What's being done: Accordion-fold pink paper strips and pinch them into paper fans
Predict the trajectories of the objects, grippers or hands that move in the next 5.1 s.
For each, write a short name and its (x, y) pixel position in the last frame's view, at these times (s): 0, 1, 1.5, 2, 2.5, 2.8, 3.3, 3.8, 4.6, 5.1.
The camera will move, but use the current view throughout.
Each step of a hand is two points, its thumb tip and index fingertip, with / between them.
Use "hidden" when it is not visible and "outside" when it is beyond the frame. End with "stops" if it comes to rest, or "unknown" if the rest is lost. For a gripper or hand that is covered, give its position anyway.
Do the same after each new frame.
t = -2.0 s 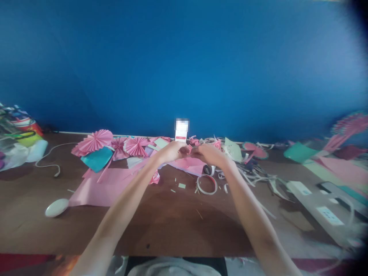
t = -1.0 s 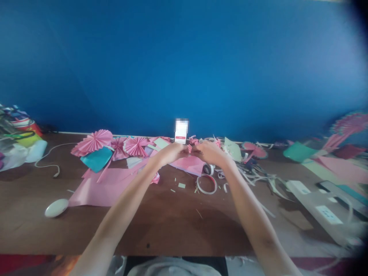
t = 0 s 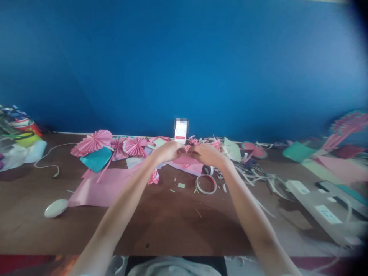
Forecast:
left hand: (179, 155)/(185, 155) (190, 154)/(187, 159) (185, 151)/(187, 155) (185, 152)/(183, 156) (178, 147)/(176, 152) (180, 150)/(181, 152) (178, 147)/(179, 150) (182, 148)/(187, 142) (197, 147)/(196, 143) (201, 146)/(202, 142)
right hand: (189, 153)/(187, 154) (194, 153)/(195, 157) (190, 153)/(190, 155) (194, 152)/(195, 155) (196, 150)/(198, 153) (196, 149)/(197, 153) (198, 144)/(195, 145) (197, 140)/(199, 137) (195, 143)/(194, 128) (198, 139)/(196, 127)

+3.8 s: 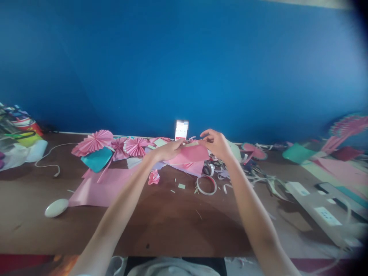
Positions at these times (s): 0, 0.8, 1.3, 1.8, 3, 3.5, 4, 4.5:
pink paper strip: (194, 153) (192, 158) (193, 162) (194, 163) (195, 166) (195, 165) (195, 167) (192, 166)
left hand: (183, 148)/(188, 143) (199, 148)/(198, 144) (202, 147)/(204, 143) (200, 146)/(203, 150) (201, 154)/(202, 154) (201, 150)/(198, 156) (199, 147)/(193, 156) (199, 147)/(195, 156)
right hand: (198, 141)/(201, 138) (197, 144)/(196, 129) (200, 140)/(197, 128) (199, 139)/(197, 132) (200, 140)/(199, 140) (200, 138)/(199, 139) (200, 138)/(197, 141) (197, 142)/(196, 144)

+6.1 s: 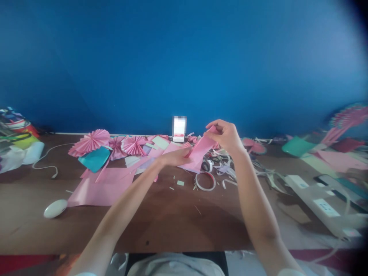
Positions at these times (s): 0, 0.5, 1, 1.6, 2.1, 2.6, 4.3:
pink paper strip: (200, 150) (194, 153) (192, 155) (199, 147) (191, 151) (193, 151) (184, 158)
right hand: (204, 134)/(206, 129) (199, 138)/(200, 133) (199, 137)/(199, 134) (204, 135)/(202, 129) (200, 133)/(198, 134) (202, 133)/(200, 135) (197, 149)/(195, 152)

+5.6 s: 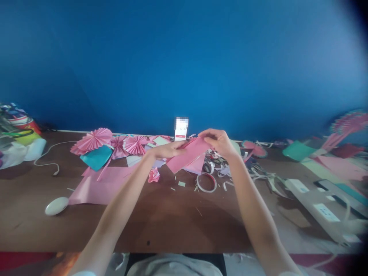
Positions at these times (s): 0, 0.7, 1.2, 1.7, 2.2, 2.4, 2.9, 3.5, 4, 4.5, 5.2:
pink paper strip: (188, 155) (191, 146) (189, 157) (194, 163) (194, 164) (194, 165) (194, 166) (193, 167) (192, 167) (191, 167) (192, 160)
left hand: (189, 153)/(193, 147) (189, 137)/(188, 147) (192, 141)/(195, 142) (196, 142)/(196, 147) (197, 143)/(199, 146) (196, 141)/(200, 145) (196, 140)/(194, 149) (197, 142)/(190, 149) (197, 143)/(189, 150) (197, 144)/(192, 150) (198, 147)/(194, 146)
right hand: (205, 138)/(198, 135) (205, 132)/(204, 128) (198, 139)/(195, 138) (199, 138)/(199, 138) (200, 138)/(201, 139) (199, 138)/(201, 138) (198, 138)/(199, 139) (198, 139)/(198, 140) (198, 137)/(198, 136) (196, 138)/(194, 136) (201, 134)/(200, 132)

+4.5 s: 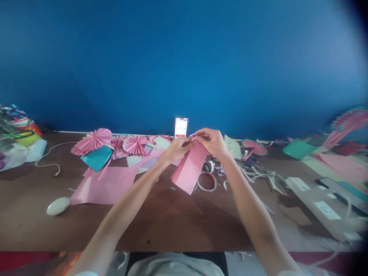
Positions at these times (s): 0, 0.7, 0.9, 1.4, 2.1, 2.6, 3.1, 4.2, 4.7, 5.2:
left hand: (196, 143)/(191, 149) (197, 146)/(194, 145) (198, 145)/(196, 148) (199, 145)/(201, 148) (198, 145)/(199, 150) (198, 145)/(199, 148) (196, 142)/(191, 151) (196, 147)/(189, 154) (194, 149)/(193, 154) (191, 152)/(187, 158)
right hand: (196, 137)/(194, 136) (201, 133)/(200, 131) (200, 134)/(199, 131) (200, 134)/(197, 131) (200, 134)/(197, 132) (201, 133)/(196, 131) (199, 133)/(195, 132) (197, 142)/(194, 137) (193, 145)/(190, 146) (192, 147)/(190, 150)

